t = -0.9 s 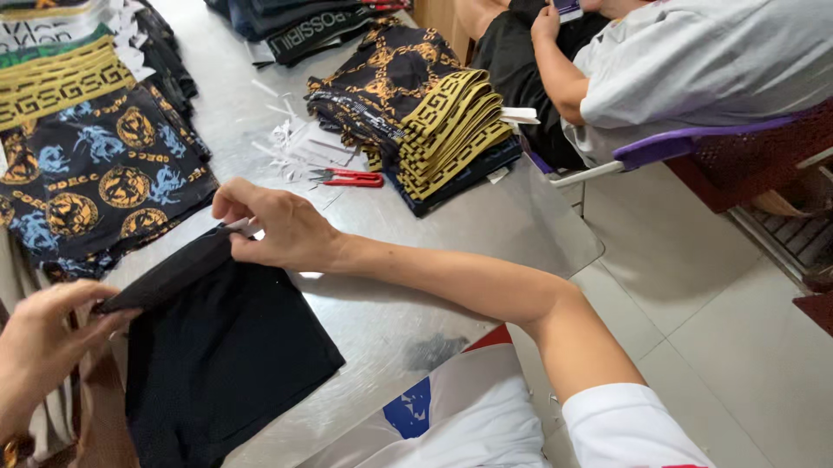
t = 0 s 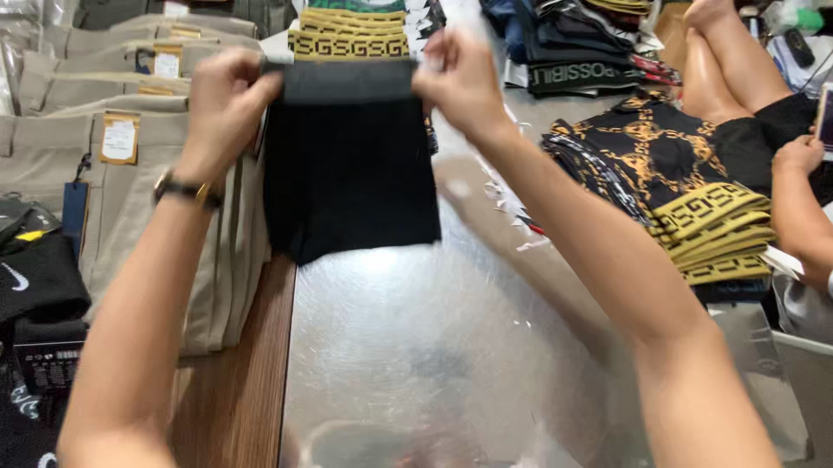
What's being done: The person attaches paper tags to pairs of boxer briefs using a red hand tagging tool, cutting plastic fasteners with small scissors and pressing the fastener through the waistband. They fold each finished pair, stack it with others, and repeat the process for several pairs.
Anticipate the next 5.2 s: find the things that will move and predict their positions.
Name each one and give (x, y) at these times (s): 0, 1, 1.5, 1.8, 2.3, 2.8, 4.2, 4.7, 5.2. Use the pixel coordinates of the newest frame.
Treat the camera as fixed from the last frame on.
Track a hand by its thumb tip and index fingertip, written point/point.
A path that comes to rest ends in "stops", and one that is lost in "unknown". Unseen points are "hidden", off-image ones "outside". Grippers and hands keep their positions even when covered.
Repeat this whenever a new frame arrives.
black and gold chain-print boxer briefs: (657, 162) (653, 177) (755, 186) outside outside (367, 357) (501, 406) (497, 399) outside
left hand: (284, 68)/(273, 68) (383, 269)/(380, 248) (414, 283)/(414, 248) (419, 336)/(412, 274) (377, 345)/(375, 307) (261, 249)/(257, 225) (420, 341)/(411, 341) (422, 342)/(409, 330) (316, 393)/(310, 381)
right hand: (407, 70)/(416, 46) (734, 206)/(752, 213) (730, 136)/(736, 112) (475, 400)/(492, 372) (448, 426)/(440, 408) (509, 380)/(519, 313) (567, 361)/(603, 349) (563, 357)/(604, 349) outside

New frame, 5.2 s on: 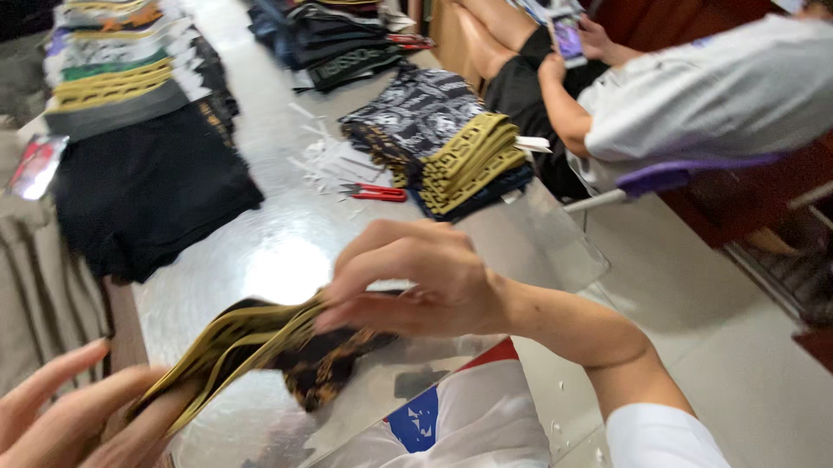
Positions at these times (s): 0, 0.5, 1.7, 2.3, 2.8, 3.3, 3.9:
black and gold chain-print boxer briefs: (286, 351) hidden (245, 358) (219, 352) stops
small red thread snips: (374, 192) (374, 192) (376, 183) (347, 182) (340, 184) (342, 172) (347, 165)
left hand: (189, 393)/(173, 383) (155, 348)/(149, 337) (305, 302)/(271, 249) (276, 330)/(253, 272) (271, 332)/(248, 275) (271, 331)/(249, 275) (270, 324)/(238, 263)
right hand: (334, 320)/(340, 285) (298, 466)/(284, 418) (390, 198)/(396, 186) (367, 176)/(368, 180) (361, 176)/(364, 180) (364, 171)/(365, 173) (350, 166)/(358, 163)

